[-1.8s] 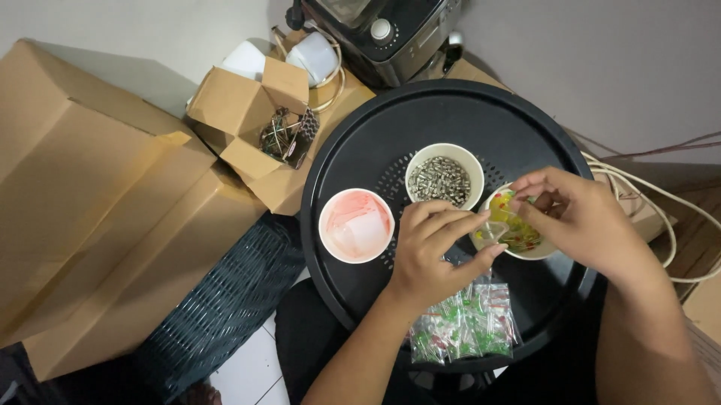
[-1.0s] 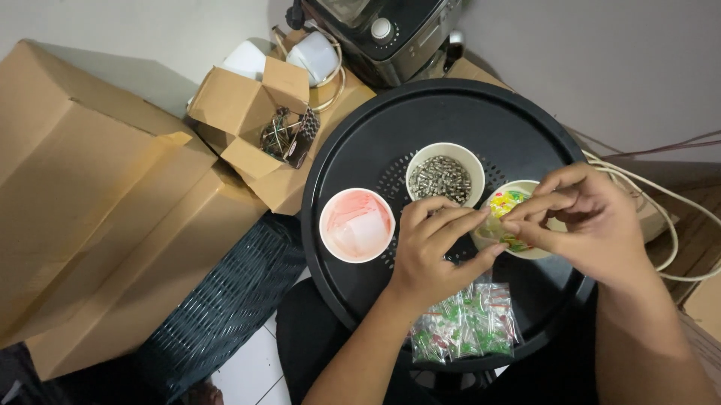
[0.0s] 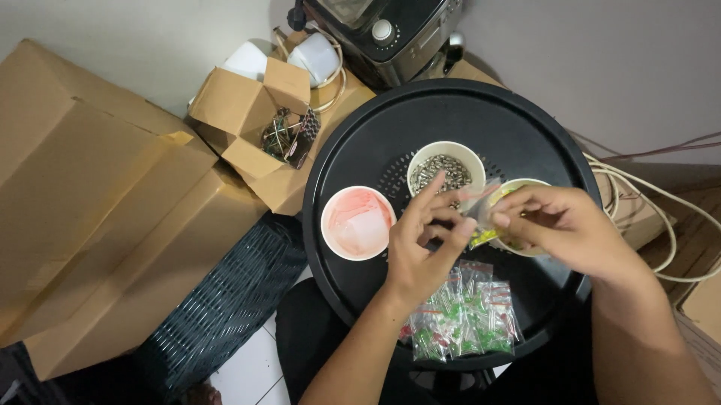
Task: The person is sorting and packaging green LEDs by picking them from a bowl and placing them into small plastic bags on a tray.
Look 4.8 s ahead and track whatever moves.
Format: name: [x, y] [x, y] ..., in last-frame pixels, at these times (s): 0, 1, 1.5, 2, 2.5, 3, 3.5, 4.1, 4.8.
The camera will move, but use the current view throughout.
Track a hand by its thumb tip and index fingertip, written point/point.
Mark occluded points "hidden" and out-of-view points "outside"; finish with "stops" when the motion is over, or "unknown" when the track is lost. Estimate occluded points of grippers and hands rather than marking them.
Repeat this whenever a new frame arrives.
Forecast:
small zip bag of yellow LEDs: [482, 216] [495, 216] [480, 198] [482, 198] [484, 199] stops
left hand: [469, 225]/[442, 170] [488, 240]/[486, 235] [475, 227]/[474, 220] [467, 222]/[475, 221] [470, 224]/[477, 223] [471, 225]/[478, 221] [475, 226]/[481, 229] [478, 230]/[481, 222] [479, 234]/[478, 221]
right hand: [500, 227]/[487, 222] [499, 237]/[494, 209] [498, 232]/[487, 199] [498, 230]/[491, 198] [501, 221]/[494, 202] [492, 229]/[487, 198] stops

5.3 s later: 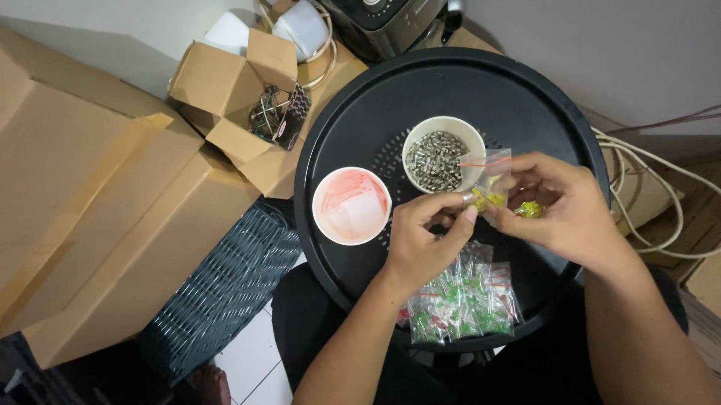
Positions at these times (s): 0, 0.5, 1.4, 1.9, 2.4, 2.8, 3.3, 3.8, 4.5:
small zip bag of yellow LEDs: [484, 181] [479, 187] [479, 197] [478, 198] [479, 201] [478, 196] [479, 203] [488, 211] [464, 221]
left hand: [473, 212]/[476, 201] [471, 204]/[474, 202] [461, 199]/[463, 196] [463, 206]/[462, 207] [469, 204]/[471, 203] [470, 201]/[476, 192] [472, 205]/[469, 198] [482, 217]/[482, 204] [452, 230]/[446, 204]
right hand: [488, 213]/[486, 175] [487, 217]/[482, 189] [496, 192]/[493, 190] [493, 198]/[491, 193] [484, 204]/[491, 201] [486, 200]/[485, 190] [487, 205]/[496, 198] [505, 204]/[514, 200] [478, 236]/[471, 235]

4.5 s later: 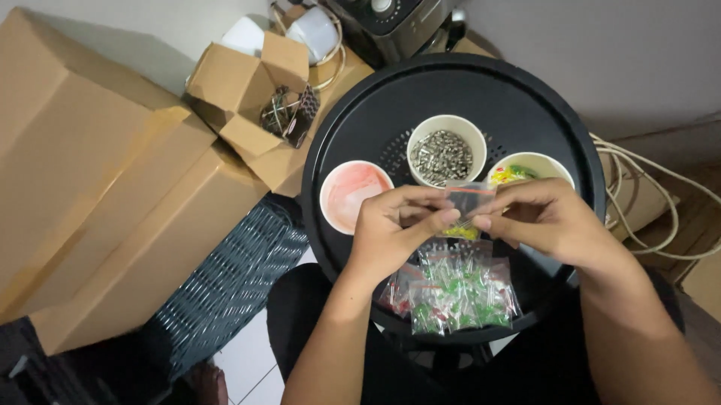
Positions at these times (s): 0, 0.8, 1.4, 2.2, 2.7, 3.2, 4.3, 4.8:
small zip bag of yellow LEDs: [465, 211] [424, 284] [409, 291] [411, 287] [409, 299] stops
small clear zip bag with red strip: hidden hidden hidden hidden hidden [363, 200] [432, 181] [480, 204]
left hand: [454, 217]/[449, 194] [415, 289]/[409, 277] [394, 287]/[393, 274] [396, 282]/[392, 275] [376, 224]/[364, 223] [346, 197]/[347, 202] [416, 180]/[413, 169] [495, 228]/[477, 174]
right hand: [478, 224]/[472, 224] [433, 288]/[430, 287] [418, 294]/[424, 292] [424, 295]/[418, 260] [403, 241]/[400, 229] [381, 205]/[374, 189] [456, 184]/[453, 179] [494, 225]/[497, 186]

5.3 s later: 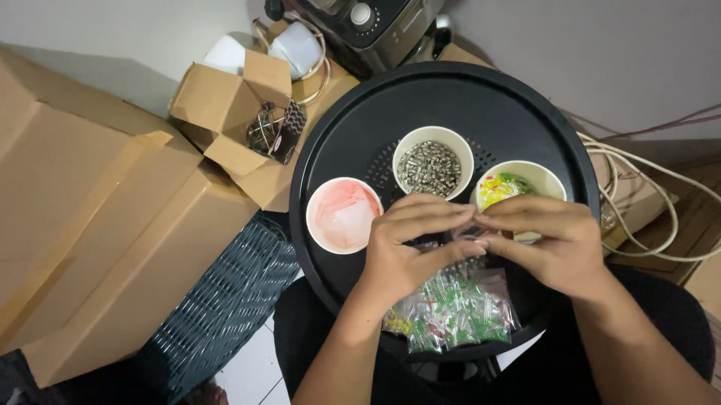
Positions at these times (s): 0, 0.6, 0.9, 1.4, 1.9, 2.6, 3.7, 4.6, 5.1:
small clear zip bag with red strip: [472, 230] [472, 225] [476, 230] [473, 222] [468, 234] [468, 230] [442, 223] [474, 227] [469, 224]
green LED: hidden hidden hidden hidden hidden [508, 222] [493, 191] [488, 219] [466, 220]
left hand: [480, 250]/[474, 215] [465, 223]/[464, 219] [491, 252]/[480, 213] [485, 236]/[474, 199] [482, 248]/[469, 210] [472, 245]/[462, 206] [458, 236]/[428, 227] [473, 240]/[464, 209] [477, 240]/[462, 201]
right hand: [481, 242]/[481, 220] [484, 227]/[481, 223] [499, 246]/[481, 224] [492, 222]/[480, 208] [499, 218]/[494, 201] [511, 225]/[511, 212] [496, 199]/[499, 194] [495, 223]/[496, 219] [486, 231]/[473, 210]

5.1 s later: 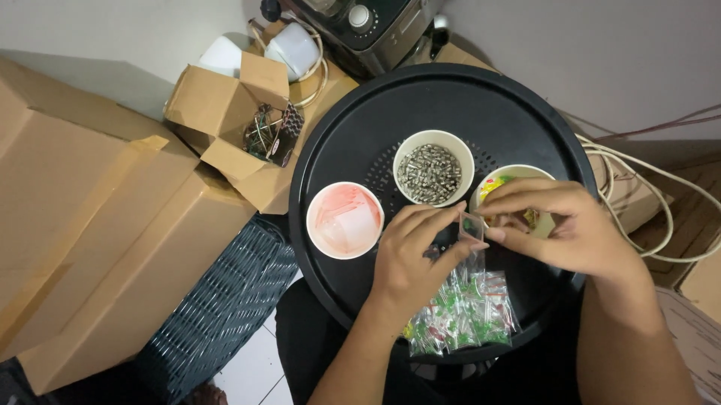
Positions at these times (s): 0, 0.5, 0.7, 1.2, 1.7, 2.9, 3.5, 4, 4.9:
green LED: hidden hidden hidden hidden hidden hidden hidden [516, 168] [475, 234]
left hand: [479, 244]/[464, 205] [483, 252]/[466, 205] [490, 256]/[465, 198] [474, 238]/[467, 232] [465, 227]/[464, 234] [485, 246]/[470, 220] [489, 248]/[474, 219] [488, 253]/[473, 217] [486, 258]/[474, 214]
right hand: [489, 236]/[476, 215] [483, 240]/[470, 218] [483, 235]/[479, 218] [490, 233]/[495, 218] [486, 231]/[493, 218] [558, 220]/[549, 237] [548, 222]/[534, 235] [529, 185]/[523, 161] [488, 243]/[470, 227]

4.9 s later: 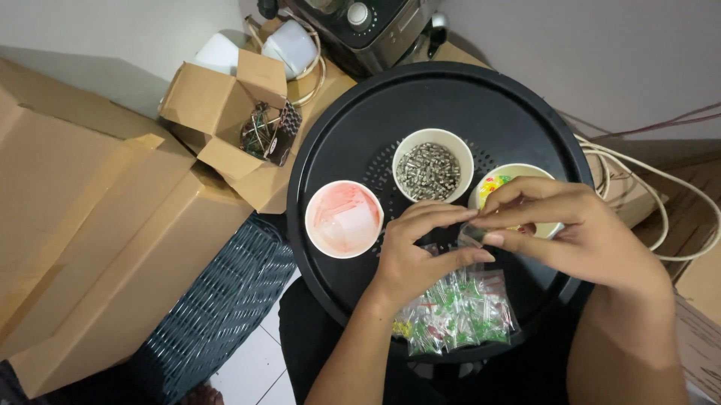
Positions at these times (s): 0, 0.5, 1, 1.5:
right hand: [490, 242]/[471, 225] [527, 196]/[524, 186] [523, 189]/[507, 184] [508, 209]/[499, 223]

